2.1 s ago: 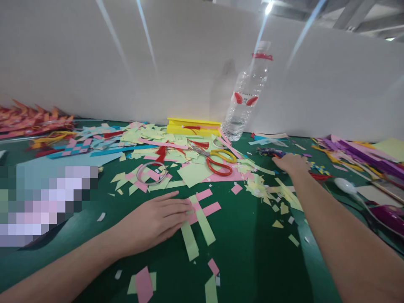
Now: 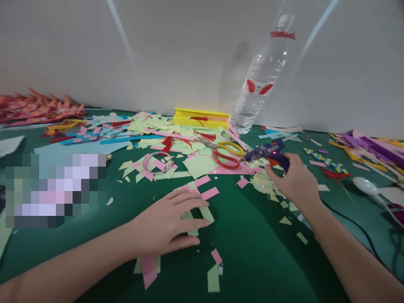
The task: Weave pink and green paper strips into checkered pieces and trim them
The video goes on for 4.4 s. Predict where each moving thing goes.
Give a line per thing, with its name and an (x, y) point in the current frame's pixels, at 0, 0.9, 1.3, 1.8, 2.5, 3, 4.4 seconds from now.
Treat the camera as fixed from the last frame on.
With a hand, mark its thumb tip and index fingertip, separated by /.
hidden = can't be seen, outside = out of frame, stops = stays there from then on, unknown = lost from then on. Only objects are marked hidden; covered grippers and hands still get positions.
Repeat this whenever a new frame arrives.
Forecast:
blue hot glue gun: (269, 151) (270, 151) (277, 148) (276, 148) stops
left hand: (198, 239)/(211, 227) (195, 227)/(208, 215) (197, 238)/(205, 215) (195, 228)/(203, 215) (196, 220)/(206, 210) (190, 216)/(202, 211) (196, 225)/(206, 216)
right hand: (266, 166)/(282, 156) (267, 166)/(282, 156) (275, 163)/(290, 154) stops

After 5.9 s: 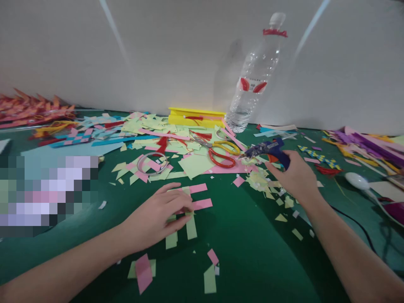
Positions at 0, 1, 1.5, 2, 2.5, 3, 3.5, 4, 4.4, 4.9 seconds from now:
blue hot glue gun: (267, 148) (236, 169) (226, 179) (220, 183) stops
left hand: (188, 215)/(195, 213) (184, 190)/(181, 202) (184, 191)/(183, 196) (181, 189)/(181, 194) stops
right hand: (266, 162)/(281, 153) (244, 186)/(252, 169) (236, 196)/(242, 177) (234, 200)/(239, 180) stops

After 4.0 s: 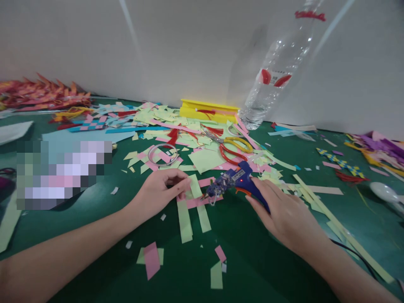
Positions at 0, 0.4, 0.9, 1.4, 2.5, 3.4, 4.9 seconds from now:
blue hot glue gun: (232, 179) (232, 179) (232, 180) (232, 180) (237, 182) (283, 152) (302, 150)
left hand: (192, 183)/(191, 189) (192, 182)/(191, 188) (192, 182)/(191, 188) (193, 182)/(191, 189) (193, 183)/(190, 189) (197, 203)/(199, 208) (192, 191)/(189, 196)
right hand: (251, 198)/(253, 179) (251, 198)/(252, 179) (249, 198)/(252, 179) (245, 200)/(251, 180) (246, 204)/(254, 179) (287, 165)/(294, 155) (305, 159)/(306, 159)

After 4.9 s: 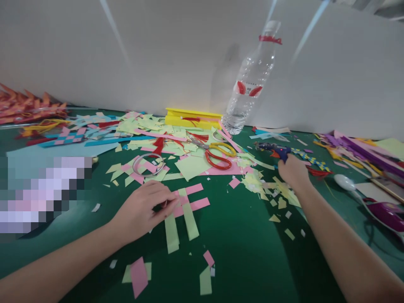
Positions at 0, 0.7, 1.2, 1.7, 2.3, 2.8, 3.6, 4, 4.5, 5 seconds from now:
blue hot glue gun: (278, 151) (266, 150) stops
scissors with red and yellow handles: (212, 151) (212, 151) (209, 150) (216, 153) (232, 177) (232, 189) (226, 197) stops
left hand: (178, 200)/(175, 205) (175, 197)/(174, 204) (174, 199)/(171, 200) (173, 200)/(170, 201) (172, 197)/(169, 197) (175, 198)/(170, 198) (173, 205)/(173, 196) (174, 211)/(172, 199) stops
right hand: (281, 159)/(283, 159) (251, 145)/(251, 139) (215, 157)/(216, 149) (221, 159)/(225, 148) (233, 186)/(233, 173) (242, 194)/(237, 184) (230, 181)/(236, 193) (227, 183)/(234, 194) (228, 183)/(233, 192) (226, 185)/(234, 195)

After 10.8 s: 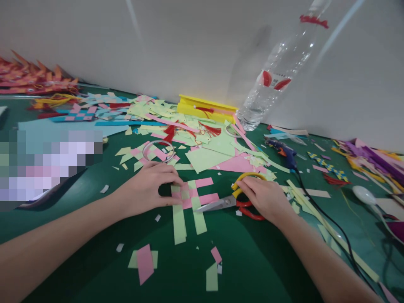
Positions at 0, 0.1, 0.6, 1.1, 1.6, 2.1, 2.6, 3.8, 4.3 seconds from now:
woven pink and green paper piece: (187, 199) (188, 199) (188, 200) (188, 199) (187, 200) (187, 200) (186, 201) (194, 205) (192, 206)
scissors with red and yellow handles: (235, 199) (235, 194) (235, 197) (245, 183) (248, 172) stops
left hand: (186, 201)/(184, 190) (186, 201)/(184, 189) (186, 200)/(184, 189) (186, 200)/(186, 181) (186, 203)/(184, 187) (185, 204)/(182, 185) (187, 201)/(182, 185) (186, 199)/(190, 193) (185, 214)/(188, 190)
right hand: (239, 183)/(245, 191) (240, 180)/(246, 188) (241, 181)/(246, 190) (255, 171)/(254, 183) (254, 174)/(258, 173) (258, 171)/(258, 171) (258, 172)/(256, 171) (255, 174)/(252, 172) (233, 187)/(228, 182)

